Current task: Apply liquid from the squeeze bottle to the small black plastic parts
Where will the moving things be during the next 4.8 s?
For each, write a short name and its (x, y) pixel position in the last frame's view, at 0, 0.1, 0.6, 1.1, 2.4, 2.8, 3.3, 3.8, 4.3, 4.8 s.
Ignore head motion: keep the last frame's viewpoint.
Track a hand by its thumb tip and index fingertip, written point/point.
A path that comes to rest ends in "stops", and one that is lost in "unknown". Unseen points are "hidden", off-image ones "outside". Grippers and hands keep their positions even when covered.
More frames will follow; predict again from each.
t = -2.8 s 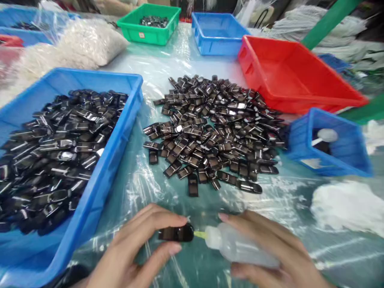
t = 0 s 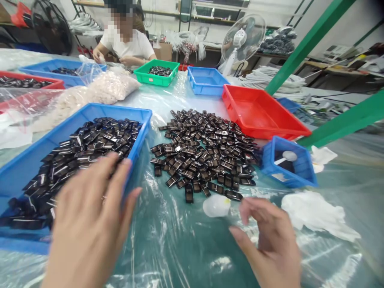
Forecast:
translucent squeeze bottle with yellow nozzle: (217, 206) (217, 206) (219, 210) (228, 216) (224, 236) (223, 235) (222, 234) (221, 234) (221, 233) (226, 235)
small black plastic part: (172, 182) (172, 182) (170, 196) (168, 215) (178, 225) (178, 227) (177, 228) (177, 229) (178, 231) (184, 224)
left hand: (131, 198)/(130, 160) (161, 202)/(170, 180) (170, 198)/(178, 189) (179, 210)/(172, 224) (181, 229)/(190, 220) (181, 231)/(190, 222) (181, 233)/(189, 224) (182, 233)/(189, 225) (183, 236)/(190, 225) (174, 222)/(194, 217)
right hand: (232, 223)/(246, 202) (217, 215)/(230, 185) (213, 215)/(214, 201) (221, 220)/(218, 203) (215, 251)/(212, 221) (216, 253)/(210, 221) (214, 253)/(209, 220) (215, 253)/(208, 220) (216, 254)/(208, 221) (218, 251)/(214, 219)

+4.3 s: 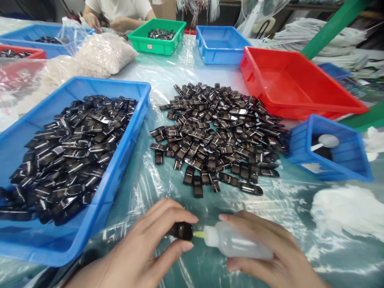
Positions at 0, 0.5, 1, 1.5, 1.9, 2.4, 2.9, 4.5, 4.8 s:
translucent squeeze bottle with yellow nozzle: (238, 242) (242, 240) (244, 238) (244, 237) (244, 237) (256, 215) (245, 210) stops
small black plastic part: (181, 230) (189, 225) (183, 222) (184, 224) (183, 223) (168, 201) (164, 193) (183, 244) hidden
left hand: (187, 238)/(196, 227) (177, 223)/(203, 218) (180, 224)/(195, 208) (181, 227)/(195, 216) (180, 227)/(195, 217) (166, 205)/(175, 191) (163, 194)/(173, 184) (182, 238)/(199, 256) unknown
right hand: (228, 262)/(219, 221) (229, 254)/(226, 216) (239, 252)/(226, 214) (236, 251)/(226, 214) (235, 249)/(226, 215) (242, 224)/(238, 197) unknown

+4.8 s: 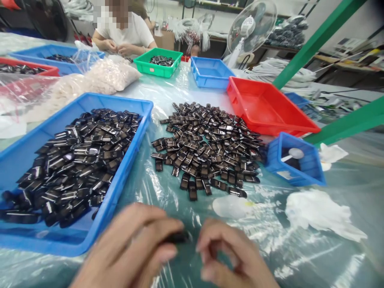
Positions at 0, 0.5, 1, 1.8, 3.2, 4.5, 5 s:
translucent squeeze bottle with yellow nozzle: (232, 207) (230, 206) (232, 211) (231, 223) (227, 232) stops
small black plastic part: (159, 166) (159, 166) (169, 191) (172, 208) (180, 226) stops
right hand: (204, 265)/(204, 257) (219, 208)/(222, 190) (221, 213)/(218, 200) (220, 231)/(219, 203) (220, 252)/(212, 212) (221, 243)/(211, 210) (224, 246)/(214, 212)

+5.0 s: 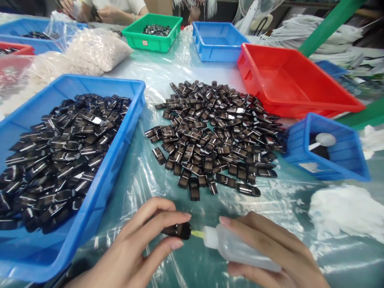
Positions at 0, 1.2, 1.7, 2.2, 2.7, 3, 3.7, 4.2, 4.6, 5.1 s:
translucent squeeze bottle with yellow nozzle: (240, 246) (252, 213) (243, 205) (243, 205) (243, 205) (243, 205) (243, 205) (238, 207) (236, 211) (242, 251)
small black plastic part: (178, 230) (155, 201) (150, 194) (160, 210) (176, 244) (181, 260) hidden hidden hidden hidden
small black plastic part: (159, 155) (159, 155) (159, 155) (159, 155) (159, 155) (159, 155) (157, 152) (177, 200) (168, 226) (167, 210)
left hand: (177, 236)/(189, 221) (158, 206)/(169, 192) (152, 194)/(163, 185) (163, 214)/(174, 199) (167, 244)/(190, 235) (174, 259)/(199, 248) (147, 194)/(166, 166) (176, 208)/(181, 209) (182, 220)/(166, 242) (165, 217)/(177, 211)
right hand: (232, 261)/(220, 220) (240, 223)/(238, 193) (237, 232)/(236, 224) (188, 226)/(186, 234) (186, 252)/(191, 249) (185, 264)/(193, 250) (241, 212)/(249, 184) (230, 213)/(228, 193) (228, 219)/(227, 198) (229, 259)/(226, 225)

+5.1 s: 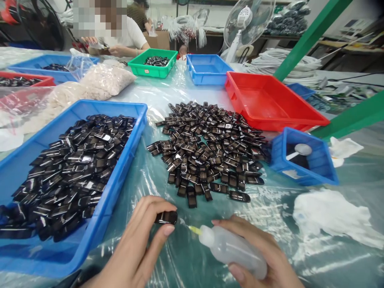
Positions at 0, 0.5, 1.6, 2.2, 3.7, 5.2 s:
translucent squeeze bottle with yellow nozzle: (233, 250) (232, 250) (229, 255) (228, 254) (232, 253) (229, 207)
small black plastic part: (167, 217) (170, 224) (177, 234) (177, 236) (176, 230) (164, 206)
left hand: (165, 219)/(176, 215) (167, 226)/(178, 216) (171, 237)/(185, 225) (172, 238)/(184, 227) (171, 230)/(184, 216) (158, 208)/(168, 200)
right hand: (223, 259)/(218, 226) (220, 259)/(215, 226) (216, 267)/(210, 231) (222, 265)/(210, 234) (224, 265)/(214, 227) (224, 217)/(233, 199)

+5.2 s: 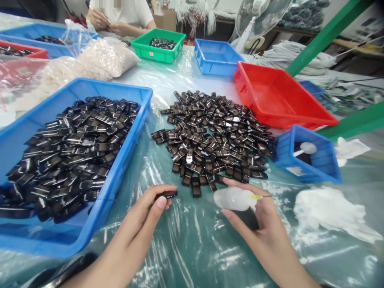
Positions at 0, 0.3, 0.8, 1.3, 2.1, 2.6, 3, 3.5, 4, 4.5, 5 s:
translucent squeeze bottle with yellow nozzle: (236, 198) (234, 199) (234, 199) (234, 199) (234, 199) (234, 199) (234, 202) (233, 205) (239, 223) (236, 230) (233, 233)
small black plastic part: (168, 194) (169, 197) (172, 206) (175, 210) (184, 239) hidden hidden hidden hidden hidden hidden
small black plastic part: hidden hidden hidden hidden hidden hidden hidden (178, 198) (172, 201) (175, 205) (180, 211)
small black plastic part: (187, 178) (187, 178) (187, 178) (187, 178) (187, 178) (187, 178) (187, 178) (187, 207) (192, 212) stops
left hand: (164, 195)/(173, 189) (164, 196)/(175, 196) (169, 198)/(165, 225) (173, 203)/(169, 227) (182, 227)/(195, 264) unknown
right hand: (229, 208)/(240, 191) (212, 229)/(205, 210) (189, 216)/(182, 220) (191, 221)/(190, 226) (190, 245)/(193, 232) (271, 247)/(327, 235) (223, 207)/(222, 192) (225, 211)/(224, 194) (224, 228)/(222, 203) (222, 238)/(225, 212) (222, 238)/(221, 213)

